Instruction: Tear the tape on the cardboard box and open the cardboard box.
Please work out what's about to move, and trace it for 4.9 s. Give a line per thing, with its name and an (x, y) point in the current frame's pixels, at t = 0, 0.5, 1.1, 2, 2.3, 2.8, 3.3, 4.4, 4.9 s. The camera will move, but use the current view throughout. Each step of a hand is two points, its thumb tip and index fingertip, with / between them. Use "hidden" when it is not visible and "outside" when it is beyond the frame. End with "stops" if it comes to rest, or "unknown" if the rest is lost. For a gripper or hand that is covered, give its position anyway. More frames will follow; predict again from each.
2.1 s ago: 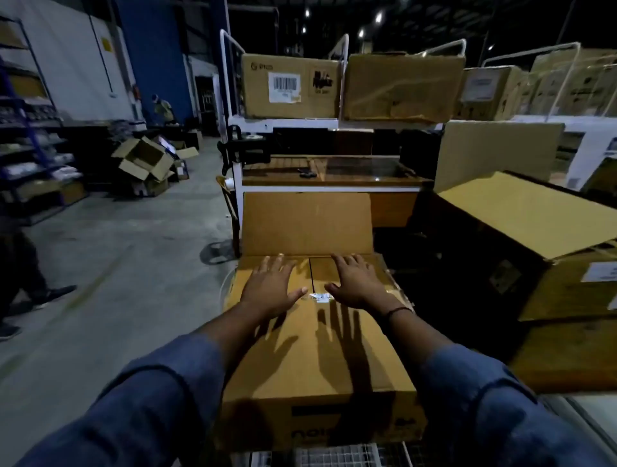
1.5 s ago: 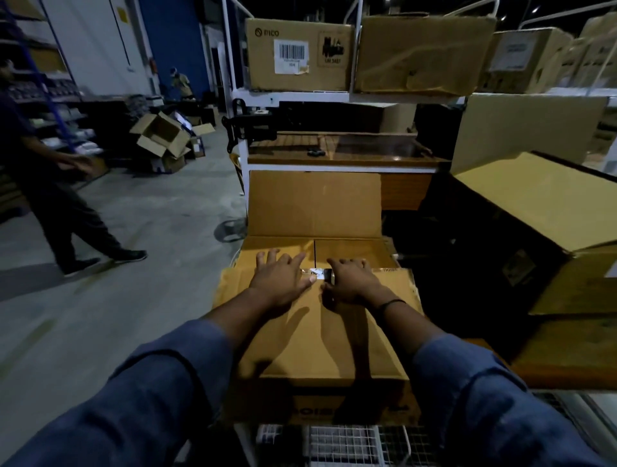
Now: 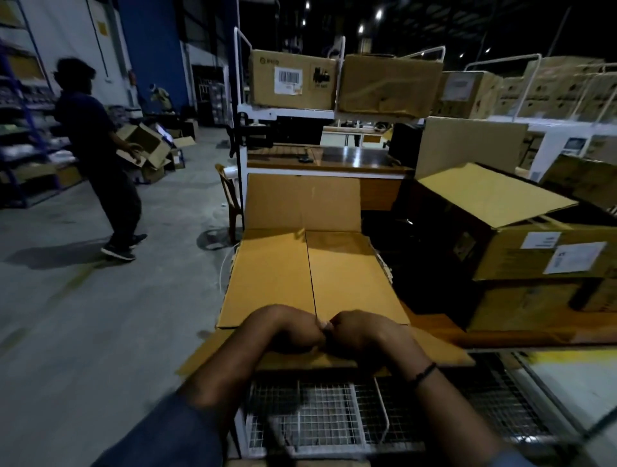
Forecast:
large brown cardboard box: (311, 289) (312, 289) (313, 290) (295, 286) (289, 288) (296, 285) (304, 288) (306, 290) (301, 293)
left hand: (321, 341)/(320, 341) (301, 339)/(310, 320) (277, 302)/(280, 280) (220, 310)/(214, 316) (263, 305)/(262, 289) (334, 281)/(332, 277) (403, 295)/(397, 291) (395, 322)/(383, 340) (387, 350)/(371, 333)
right hand: (322, 330)/(331, 336) (324, 353)/(323, 326) (271, 316)/(272, 285) (204, 335)/(218, 293) (258, 319)/(273, 303) (334, 286)/(350, 261) (399, 296)/(414, 284) (392, 315)/(410, 284) (390, 318)/(404, 310)

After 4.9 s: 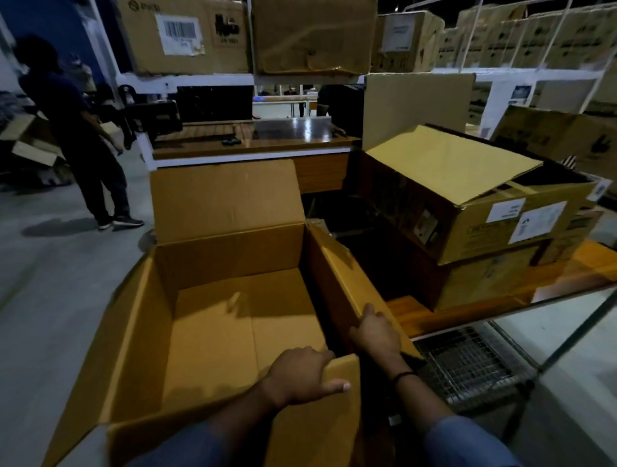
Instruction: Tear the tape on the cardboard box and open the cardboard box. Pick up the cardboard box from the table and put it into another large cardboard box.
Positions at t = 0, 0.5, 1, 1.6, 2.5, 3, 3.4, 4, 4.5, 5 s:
large brown cardboard box: (241, 318) (242, 314) (240, 315) (241, 315) (279, 274) stops
yellow cardboard box with two white labels: (463, 188) (463, 188) (463, 188) (463, 188) (463, 188) (452, 193) (448, 191) (452, 195) (449, 202) (445, 197)
left hand: (351, 383)/(331, 355) (295, 396)/(275, 367) (285, 392)/(268, 369) (257, 400)/(242, 378) (415, 300)/(409, 296) (472, 230)/(457, 208) (479, 207)/(460, 185) (484, 198)/(464, 184) (433, 193)/(423, 184) (444, 230)/(403, 198)
right hand: (352, 329)/(366, 314) (278, 342)/(294, 346) (271, 357)/(289, 373) (282, 368)/(301, 376) (425, 302)/(426, 300) (503, 238)/(506, 233) (506, 205)/(511, 194) (499, 202)/(495, 197) (531, 206)/(573, 184) (532, 228)/(596, 199)

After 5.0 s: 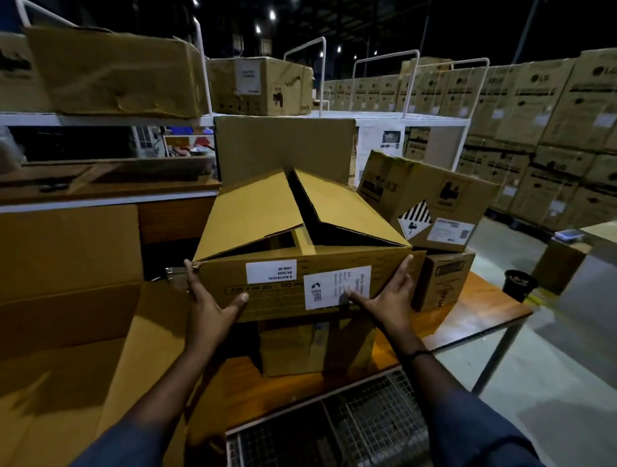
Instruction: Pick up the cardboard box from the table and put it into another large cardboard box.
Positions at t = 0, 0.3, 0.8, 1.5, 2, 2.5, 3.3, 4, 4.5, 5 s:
yellow cardboard box with two white labels: (301, 246) (300, 245) (299, 244) (296, 249) (263, 251) (221, 283) outside outside (23, 375) (11, 382)
left hand: (246, 297)/(188, 261) (238, 258)/(193, 260) (231, 260)/(197, 261) (237, 318)/(183, 270) (152, 324)/(93, 251) outside outside outside outside outside
right hand: (345, 291)/(411, 255) (361, 266)/(416, 243) (367, 255)/(411, 239) (347, 293)/(401, 240) (302, 322)/(370, 269) (162, 414)/(242, 357) outside outside outside/(50, 403) outside

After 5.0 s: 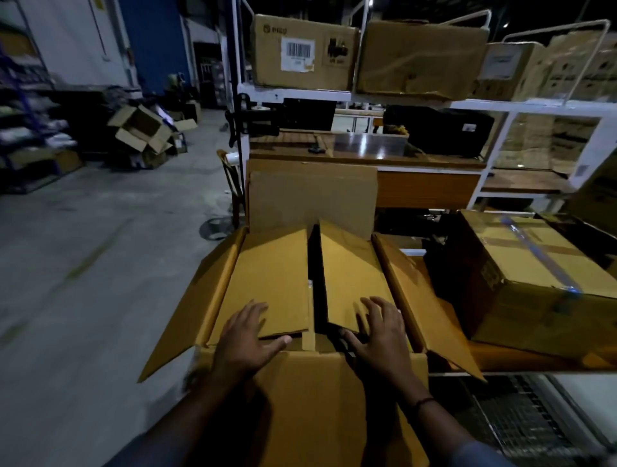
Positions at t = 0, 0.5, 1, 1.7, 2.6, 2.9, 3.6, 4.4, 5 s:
yellow cardboard box with two white labels: (310, 289) (307, 290) (304, 290) (317, 292) (318, 294) (322, 292) (321, 286) (313, 275) (308, 290)
left hand: (290, 336)/(267, 302) (313, 342)/(293, 309) (311, 345)/(293, 316) (273, 284)/(257, 256) (193, 321)/(198, 302) (224, 305)/(220, 286) (285, 259)/(283, 251) (294, 299)/(279, 311) (292, 427)/(287, 352)
right hand: (344, 330)/(362, 301) (420, 293)/(454, 264) (432, 320)/(454, 293) (344, 332)/(355, 330) (200, 343)/(200, 311) (259, 301)/(272, 275) (303, 252)/(311, 264) (310, 300)/(319, 307) (324, 426)/(335, 349)

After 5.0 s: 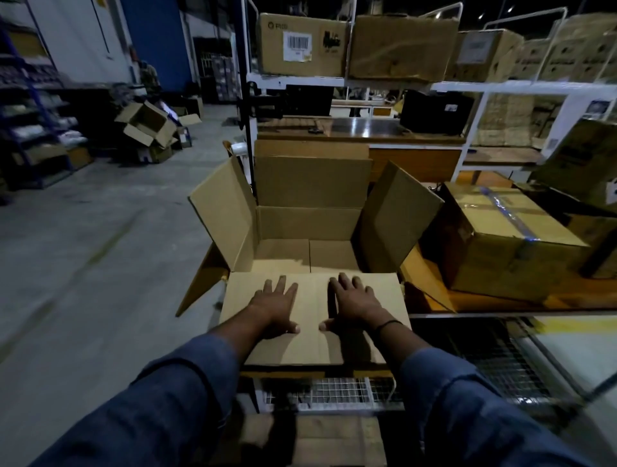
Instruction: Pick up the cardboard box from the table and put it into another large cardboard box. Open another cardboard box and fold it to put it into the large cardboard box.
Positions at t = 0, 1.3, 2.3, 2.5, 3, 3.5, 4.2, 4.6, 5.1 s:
yellow cardboard box with two white labels: (310, 255) (310, 249) (371, 228) stops
small cardboard box with blue tape: (506, 239) (506, 239) (506, 239) (506, 239) (506, 239) (506, 239) (517, 231) (515, 235) (493, 242)
left hand: (299, 328)/(294, 280) (295, 314)/(294, 268) (378, 308)/(377, 286) (419, 311)/(417, 291) (490, 304)/(485, 285) (501, 256)/(496, 238) (494, 253)/(489, 227) (497, 258)/(485, 235) (484, 277)/(457, 265)
right hand: (322, 327)/(331, 278) (318, 316)/(323, 272) (382, 307)/(386, 289) (433, 312)/(439, 299) (518, 306)/(529, 299) (538, 274)/(545, 267) (549, 253)/(577, 238) (547, 265)/(565, 247) (537, 275)/(548, 269)

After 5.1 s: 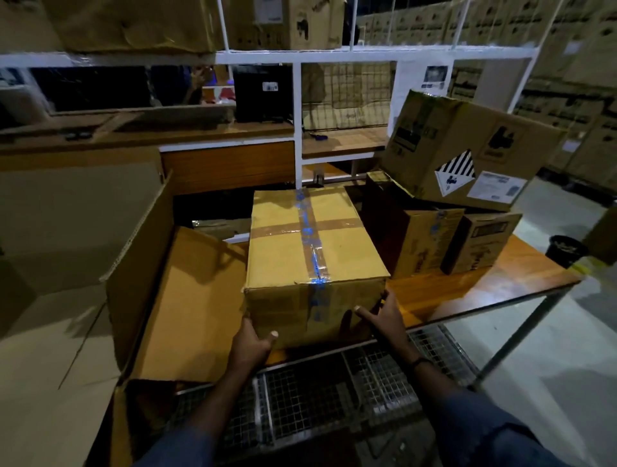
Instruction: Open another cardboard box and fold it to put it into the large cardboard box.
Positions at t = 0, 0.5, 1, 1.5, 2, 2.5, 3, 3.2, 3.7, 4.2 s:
small cardboard box with blue tape: (313, 265) (320, 251) (322, 236) (320, 263) (319, 261) (314, 276) (317, 279) (316, 280) (316, 282) (310, 284)
left hand: (281, 329)/(259, 310) (249, 263)/(230, 239) (257, 261)/(250, 247) (262, 246)/(243, 229) (274, 290)/(260, 286) (273, 273)/(254, 260) (280, 278)/(252, 259) (266, 271)/(249, 259) (221, 234)/(241, 240) (179, 280)/(179, 247)
right hand: (351, 310)/(375, 292) (371, 259)/(407, 228) (387, 232)/(391, 241) (375, 239)/(393, 226) (355, 296)/(367, 282) (347, 284)/(367, 249) (324, 288)/(326, 287) (323, 279)/(322, 288) (282, 281)/(265, 273) (229, 332)/(226, 300)

